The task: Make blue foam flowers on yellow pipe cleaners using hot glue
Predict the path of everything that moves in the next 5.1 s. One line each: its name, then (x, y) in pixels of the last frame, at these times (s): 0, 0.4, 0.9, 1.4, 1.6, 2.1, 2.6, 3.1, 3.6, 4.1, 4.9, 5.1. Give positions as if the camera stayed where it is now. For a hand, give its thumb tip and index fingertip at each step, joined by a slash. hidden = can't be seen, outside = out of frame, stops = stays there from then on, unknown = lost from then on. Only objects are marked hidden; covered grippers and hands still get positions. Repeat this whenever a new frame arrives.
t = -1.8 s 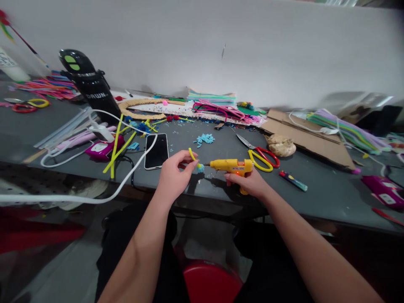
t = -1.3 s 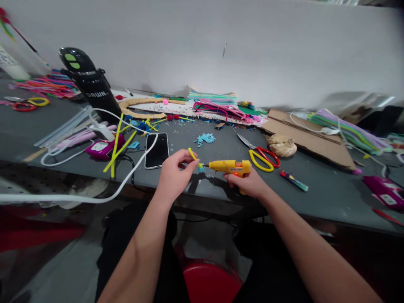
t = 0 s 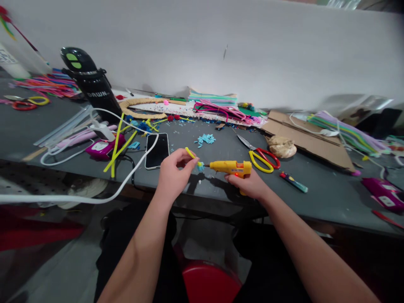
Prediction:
yellow hot glue gun: (234, 167) (247, 155) (241, 146) stops
small blue foam piece: hidden hidden hidden hidden hidden (211, 147) (220, 167) (219, 168) (218, 169) (217, 170) (219, 167) (219, 167)
left hand: (198, 160)/(197, 160) (195, 155)/(192, 154) (196, 157)/(193, 155) (194, 157)/(193, 155) (194, 156)/(193, 154) (196, 157)/(194, 155) (202, 158)/(200, 156) stops
right hand: (225, 178)/(229, 179) (237, 161)/(241, 161) (246, 142)/(248, 133) (206, 141)/(207, 141) (206, 141)/(205, 140) (212, 148)/(211, 145) (221, 167)/(220, 169) (226, 168)/(222, 171) (220, 168)/(221, 171) (219, 169)/(223, 170) (221, 167)/(223, 170) (220, 167)/(223, 170)

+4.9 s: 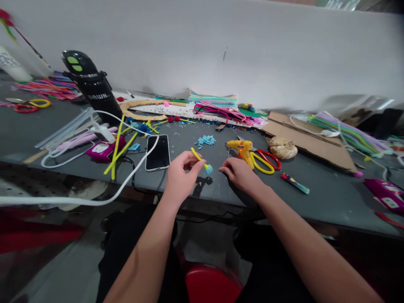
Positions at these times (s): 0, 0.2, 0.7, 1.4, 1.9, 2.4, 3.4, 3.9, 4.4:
left hand: (206, 162)/(203, 160) (205, 162)/(202, 160) (211, 165)/(208, 163) stops

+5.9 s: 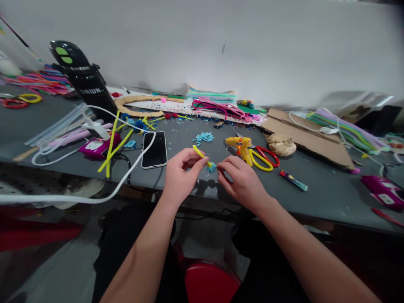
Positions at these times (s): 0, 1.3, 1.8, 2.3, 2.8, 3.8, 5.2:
yellow hot glue gun: (241, 144) (241, 144) (241, 144) (241, 144) (241, 144) (239, 144) (237, 166)
yellow pipe cleaner with blue foam flower: (205, 158) (206, 160) (207, 160) (207, 160) (204, 156) (192, 155) (194, 155)
left hand: (208, 160)/(206, 158) (211, 162)/(207, 159) (211, 162)/(207, 158) (211, 161)/(207, 158) (205, 157)/(202, 153) (194, 153)/(191, 149) (198, 155)/(195, 150)
right hand: (219, 172)/(215, 172) (218, 167)/(216, 166) (220, 168)/(216, 165) (218, 168)/(217, 166) (218, 168)/(214, 165) (234, 150)/(241, 152) (228, 177)/(227, 176)

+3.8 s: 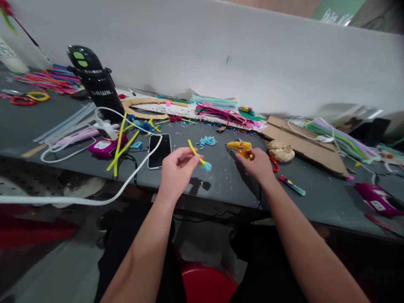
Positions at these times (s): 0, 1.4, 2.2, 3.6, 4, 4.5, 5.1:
yellow hot glue gun: (242, 149) (241, 170) (241, 170) (245, 147) stops
small blue foam piece: hidden hidden hidden hidden hidden (219, 160) (221, 167)
left hand: (202, 156)/(199, 152) (205, 158)/(202, 153) (204, 157)/(202, 153) (204, 155)/(201, 150) (203, 155)/(201, 150) (205, 156)/(203, 152) (210, 158)/(206, 152)
right hand: (237, 155)/(243, 157) (232, 179)/(231, 179) (233, 180)/(224, 174) (216, 147)/(212, 147) (216, 145)/(212, 145) (222, 162)/(219, 159) (223, 169)/(222, 169)

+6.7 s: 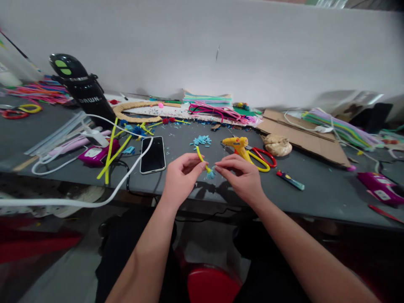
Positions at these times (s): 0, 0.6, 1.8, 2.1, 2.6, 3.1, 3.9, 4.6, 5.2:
right hand: (217, 168)/(215, 167) (217, 173)/(211, 172) (217, 170)/(216, 173) (216, 170)/(216, 174) (215, 170)/(217, 174) (213, 174)/(218, 176) (219, 170)/(215, 165) (221, 168)/(215, 168) (219, 169)/(214, 168)

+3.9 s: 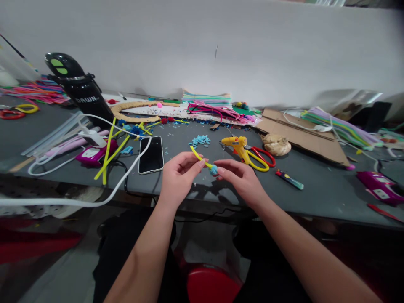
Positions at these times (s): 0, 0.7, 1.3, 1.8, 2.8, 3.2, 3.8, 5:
right hand: (217, 170)/(214, 165) (219, 168)/(213, 168) (217, 169)/(212, 168) (216, 172)/(213, 170) (218, 172)/(213, 168) (215, 173)/(213, 170) (216, 173)/(213, 171) (232, 159)/(244, 151)

